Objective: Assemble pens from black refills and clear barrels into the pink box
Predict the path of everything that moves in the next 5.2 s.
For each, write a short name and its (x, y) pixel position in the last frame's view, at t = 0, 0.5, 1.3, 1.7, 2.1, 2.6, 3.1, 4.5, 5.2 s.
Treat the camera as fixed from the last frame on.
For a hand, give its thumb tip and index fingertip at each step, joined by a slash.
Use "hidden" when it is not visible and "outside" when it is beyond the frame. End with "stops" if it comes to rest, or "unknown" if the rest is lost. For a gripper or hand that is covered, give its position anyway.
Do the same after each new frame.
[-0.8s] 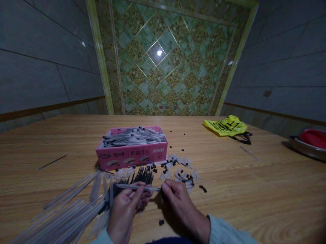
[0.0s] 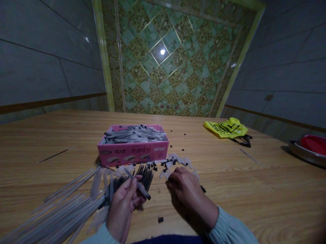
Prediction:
clear pen barrel: (138, 184) (138, 184) (144, 195) (147, 197) (150, 198) (153, 200) (149, 198) (151, 190) (156, 126)
translucent pen cap: hidden hidden (169, 178) (169, 174) (171, 174) (171, 178) (168, 178) (166, 185) hidden
black pen end plug: (149, 197) (149, 198) (140, 222) hidden hidden hidden hidden hidden hidden
left hand: (140, 179)/(140, 177) (140, 179)/(140, 177) (148, 184)/(152, 183) (150, 187)/(156, 191) (153, 190)/(158, 197) (157, 194)/(161, 203) (152, 192)/(157, 203) (150, 193)/(153, 192) (146, 192)/(155, 187)
right hand: (172, 185)/(171, 184) (171, 196)/(172, 188) (171, 173)/(166, 176) (171, 177)/(168, 172) (173, 176)/(170, 170) (174, 173)/(173, 177) (171, 180)/(166, 172) (167, 178)/(169, 186) (169, 125)/(168, 127)

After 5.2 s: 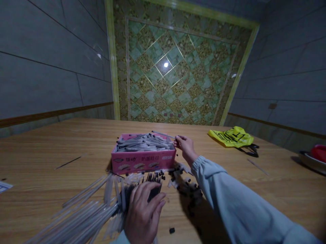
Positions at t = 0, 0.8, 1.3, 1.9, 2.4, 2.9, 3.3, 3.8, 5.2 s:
clear pen barrel: hidden hidden hidden hidden (124, 192) (135, 193) (145, 202) (153, 208) (144, 199)
black pen refill: hidden hidden hidden hidden hidden hidden (180, 186) (173, 196) hidden
left hand: (158, 201)/(166, 195) (143, 189)/(148, 185) (113, 197)/(126, 192) (117, 199)/(128, 199) (131, 189)/(136, 187) (146, 185)/(146, 177) (156, 201)/(162, 197) (161, 206)/(167, 202) (155, 194)/(154, 189)
right hand: (176, 134)/(175, 136) (171, 192)/(166, 192) (159, 243)/outside (171, 197)/(167, 196) (160, 213)/(163, 215) (172, 201)/(168, 197) (191, 177)/(190, 177) (178, 192)/(176, 189) (171, 202)/(167, 197)

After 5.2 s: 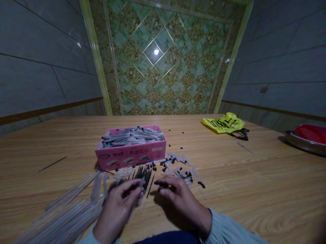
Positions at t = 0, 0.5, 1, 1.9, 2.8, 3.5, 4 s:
clear pen barrel: (131, 192) (142, 199) (142, 201) (143, 202) (143, 203) (143, 202) (135, 194)
black pen end plug: hidden (163, 184) (159, 190) (158, 194) hidden hidden (147, 181)
left hand: (143, 186)/(143, 182) (151, 199)/(157, 194) (153, 199)/(159, 196) (152, 201)/(160, 196) (152, 201)/(159, 198) (152, 201)/(159, 200) (143, 190)/(147, 183)
right hand: (160, 192)/(156, 187) (163, 186)/(162, 184) (160, 191)/(159, 189) (159, 191)/(162, 203) (158, 194)/(160, 199) (157, 196)/(160, 202) (179, 176)/(177, 178)

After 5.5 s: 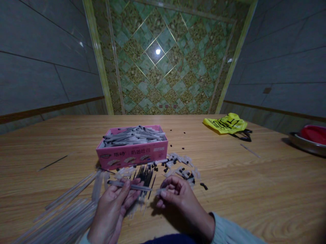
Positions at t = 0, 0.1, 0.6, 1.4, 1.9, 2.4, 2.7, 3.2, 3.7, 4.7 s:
clear pen barrel: (129, 186) (132, 187) (138, 191) (137, 193) (145, 178) (152, 130) (149, 132) hidden hidden hidden
clear pen barrel: hidden hidden hidden hidden hidden hidden hidden hidden (98, 187) (125, 183)
black pen refill: (152, 186) (152, 186) (152, 186) (152, 186) (152, 186) (152, 186) (152, 186) (152, 186) (152, 186) (165, 193)
translucent pen cap: (161, 192) (161, 192) (161, 193) (159, 194) (161, 182) hidden hidden hidden hidden hidden
black pen end plug: (109, 182) (112, 183) (115, 189) (114, 191) hidden hidden hidden hidden hidden hidden
left hand: (133, 182)/(131, 180) (135, 182)/(132, 181) (141, 185)/(136, 187) (146, 188)/(134, 192) (142, 181)/(137, 178) (146, 188)/(145, 186) (141, 186)/(143, 184) (98, 213)/(95, 210) (102, 179)/(101, 178) (128, 183)/(129, 178)
right hand: (161, 192)/(164, 188) (160, 194)/(163, 189) (162, 195)/(160, 194) (161, 191)/(162, 195) (161, 182)/(161, 182) (160, 130)/(160, 129) (160, 132)/(158, 130) (153, 210)/(150, 211) (170, 180)/(167, 180) (163, 199)/(158, 195)

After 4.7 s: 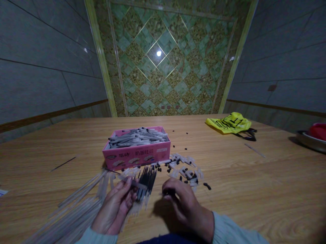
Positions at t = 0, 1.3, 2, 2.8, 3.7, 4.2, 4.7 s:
clear pen barrel: (130, 182) (139, 188) (125, 180) (130, 182) (141, 190) stops
left hand: (133, 183)/(134, 178) (142, 188)/(143, 185) (127, 185)/(127, 177) (132, 186)/(133, 180) (150, 189)/(146, 188) (153, 189)/(145, 190) (155, 190)/(145, 192)
right hand: (167, 197)/(161, 194) (180, 196)/(176, 196) (182, 181)/(183, 183) (189, 198)/(186, 196) (165, 194)/(168, 190) (163, 198)/(166, 194) (165, 196)/(168, 193)

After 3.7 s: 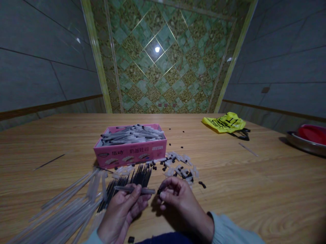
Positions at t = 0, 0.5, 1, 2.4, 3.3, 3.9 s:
clear pen barrel: (134, 190) (135, 190) (135, 192) (135, 192) (115, 180) (129, 190)
black pen end plug: (159, 192) (159, 194) (159, 193) (158, 194) (130, 186) (128, 219)
left hand: (144, 189)/(140, 188) (147, 189)/(139, 189) (150, 189)/(139, 192) (148, 188)/(140, 193) (124, 178)/(122, 177) (134, 181)/(139, 178)
right hand: (160, 194)/(163, 189) (158, 198)/(161, 194) (160, 196)/(162, 193) (158, 196)/(161, 199) (149, 238)/(143, 238) (170, 182)/(166, 187)

